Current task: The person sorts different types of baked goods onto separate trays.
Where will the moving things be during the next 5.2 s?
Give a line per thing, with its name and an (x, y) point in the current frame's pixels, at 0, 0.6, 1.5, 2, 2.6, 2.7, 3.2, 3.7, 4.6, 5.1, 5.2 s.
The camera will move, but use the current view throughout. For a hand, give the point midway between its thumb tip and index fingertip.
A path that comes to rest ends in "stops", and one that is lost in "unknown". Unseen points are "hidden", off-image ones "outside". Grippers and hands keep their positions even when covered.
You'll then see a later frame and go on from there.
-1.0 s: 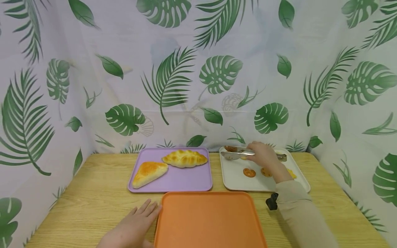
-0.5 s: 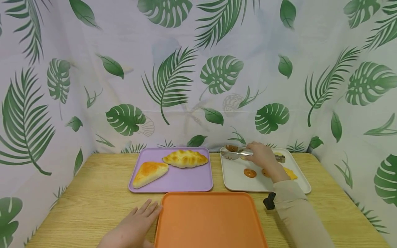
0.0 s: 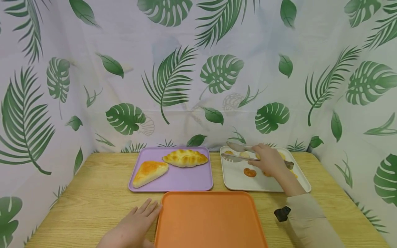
metal tongs: (254, 157) (256, 175) (225, 224) (212, 235) (218, 228) (222, 225) (237, 212) (251, 195) (261, 171) (259, 169) (259, 169)
round pale yellow cookie with dark specks: hidden hidden hidden hidden (189, 246) (193, 241) (205, 223) (217, 200) (232, 173) stops
right hand: (252, 153) (250, 171) (223, 217) (211, 231) (219, 224) (223, 220) (236, 207) (246, 191) (258, 168) (256, 165) (256, 165)

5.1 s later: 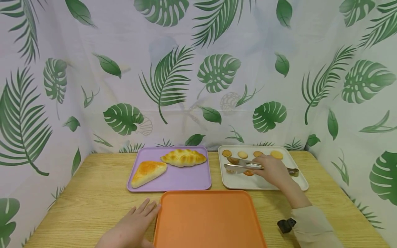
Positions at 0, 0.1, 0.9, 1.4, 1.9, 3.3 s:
metal tongs: (257, 167) (257, 167) (265, 170) (284, 186) (300, 205) hidden
right hand: (254, 164) (254, 164) (261, 165) (279, 180) (292, 196) unknown

